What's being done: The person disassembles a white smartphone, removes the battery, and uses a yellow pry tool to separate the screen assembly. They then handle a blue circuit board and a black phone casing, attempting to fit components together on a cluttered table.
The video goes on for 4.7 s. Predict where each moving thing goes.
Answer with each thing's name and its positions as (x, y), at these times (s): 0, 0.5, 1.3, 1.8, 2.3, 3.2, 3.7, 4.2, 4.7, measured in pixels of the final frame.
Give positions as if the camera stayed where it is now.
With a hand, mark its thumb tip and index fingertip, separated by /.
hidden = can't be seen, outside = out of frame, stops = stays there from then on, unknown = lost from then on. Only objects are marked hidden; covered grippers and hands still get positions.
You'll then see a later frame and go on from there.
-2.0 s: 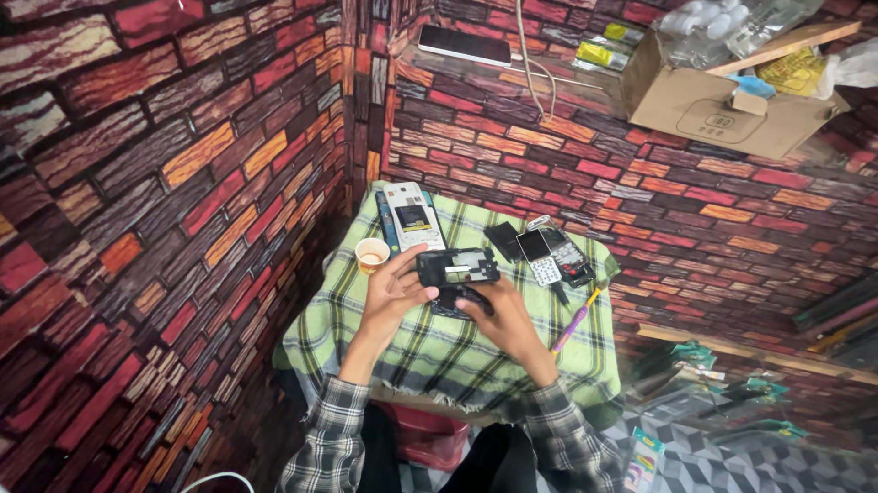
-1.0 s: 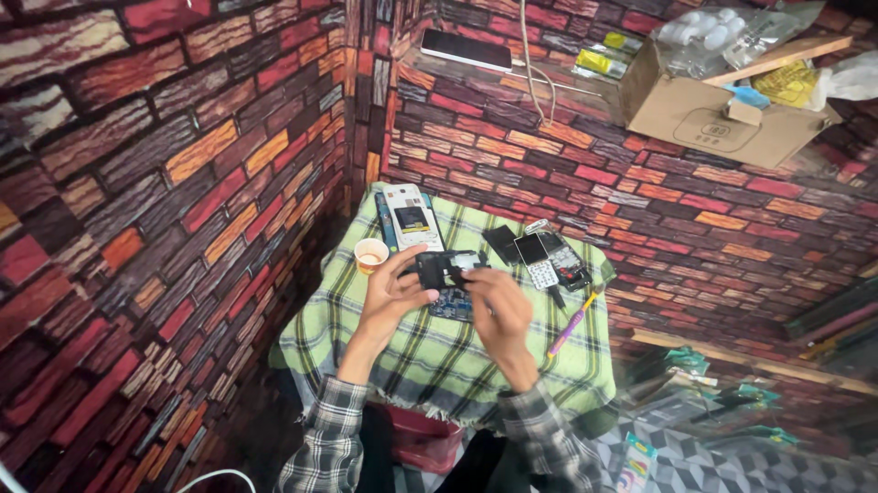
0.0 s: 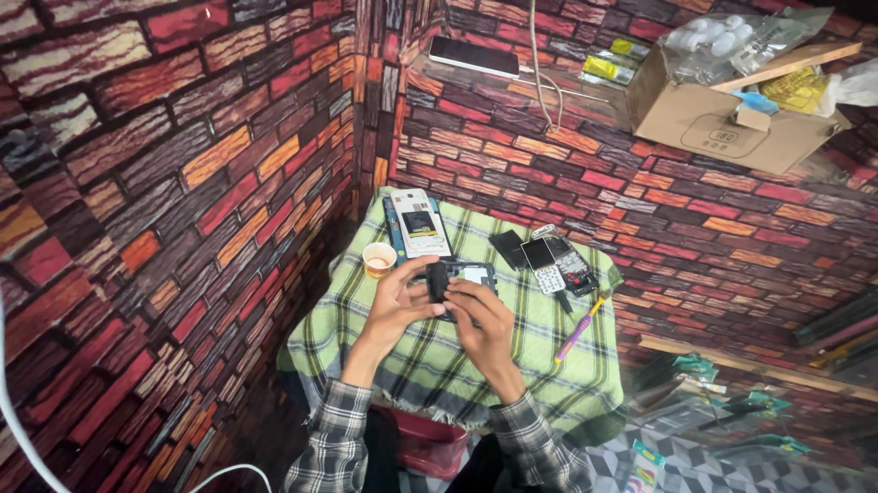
black phone casing frame: (461, 279) (465, 286) (472, 291) (479, 293) (476, 294) (478, 293) (480, 296) (484, 289) (484, 296)
left hand: (442, 310)/(437, 259) (442, 315)/(445, 267) (444, 295)/(447, 268) (458, 298)/(454, 275) (454, 294)/(455, 281) (451, 296)/(459, 284) (444, 300)/(454, 288) (465, 290)/(478, 250) (486, 310)/(484, 277)
right hand: (451, 304)/(449, 293) (450, 317)/(453, 306) (483, 296)/(502, 266) (488, 299)/(499, 278) (498, 305)/(491, 291) (506, 297)/(504, 281) (545, 280)/(519, 280) (502, 309)/(511, 280) (503, 301)/(507, 290)

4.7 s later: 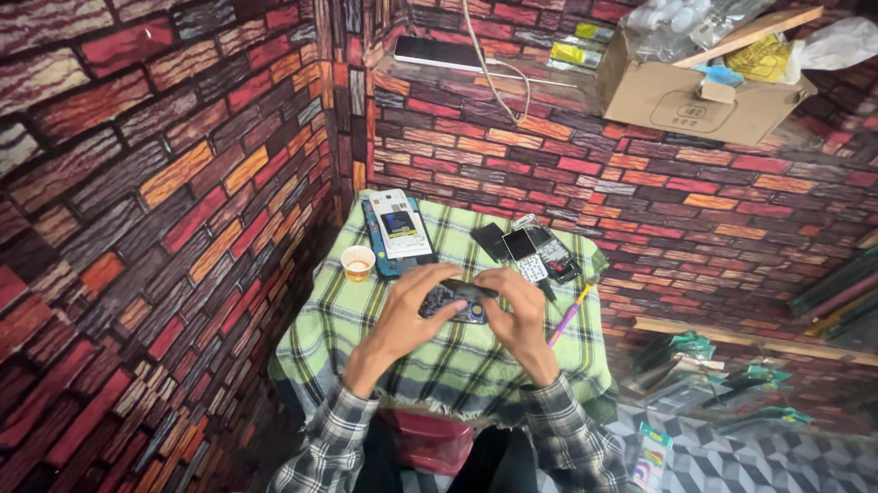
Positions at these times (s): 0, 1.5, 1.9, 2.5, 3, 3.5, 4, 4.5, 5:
left hand: (463, 306)/(457, 273) (443, 307)/(438, 278) (442, 314)/(436, 284) (437, 319)/(432, 289) (439, 310)/(434, 280) (441, 315)/(436, 289) (439, 309)/(440, 290) stops
right hand: (481, 296)/(482, 284) (495, 312)/(488, 297) (497, 320)/(485, 300) (478, 322)/(486, 303) (478, 314)/(482, 291) (474, 324)/(478, 298) (481, 319)/(479, 293) stops

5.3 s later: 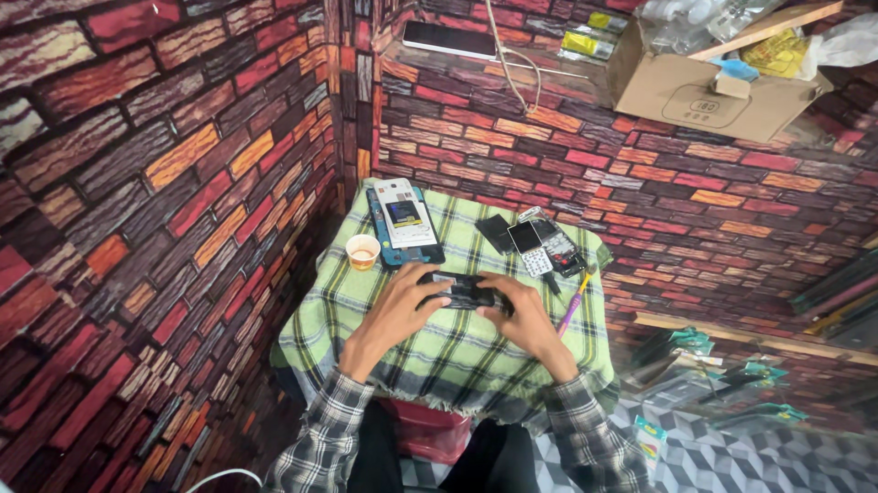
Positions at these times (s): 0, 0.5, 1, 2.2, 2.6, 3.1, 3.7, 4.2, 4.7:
black phone casing frame: (462, 289) (460, 277) (464, 264) (463, 278) (468, 286) (463, 283) (454, 290) stops
left hand: (444, 303)/(446, 285) (452, 287)/(450, 259) (457, 267)/(455, 254) (467, 283)/(464, 264) (473, 285)/(472, 273) (444, 288)/(433, 254) (439, 293)/(432, 269) (440, 305)/(431, 271) (438, 307)/(431, 276)
right hand: (480, 312)/(480, 285) (486, 279)/(482, 267) (478, 272)/(484, 251) (492, 281)/(494, 260) (486, 296)/(490, 269) (504, 293)/(502, 278) (489, 311)/(482, 297) (486, 314)/(472, 292) (477, 318)/(467, 297)

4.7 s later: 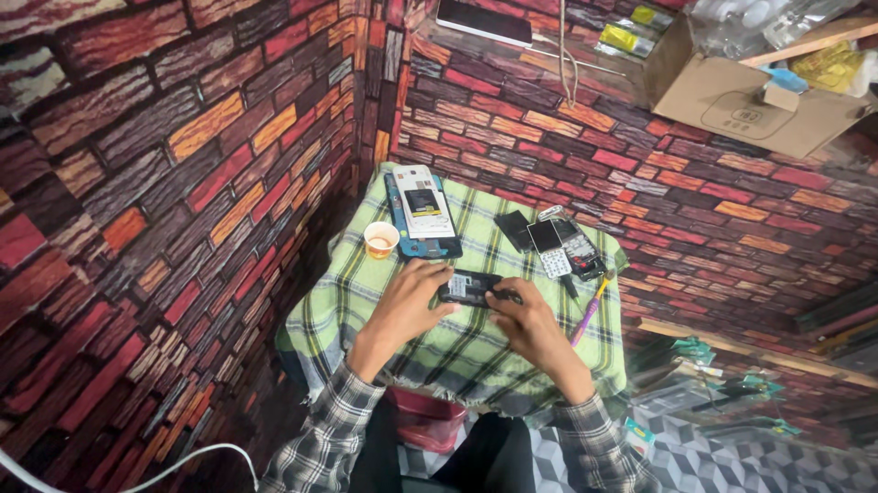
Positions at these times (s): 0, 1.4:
phone body with blue circuit board: (469, 297) (475, 277)
left hand: (454, 305)/(449, 272) (461, 282)/(459, 258)
right hand: (494, 320)/(486, 298) (500, 288)/(495, 268)

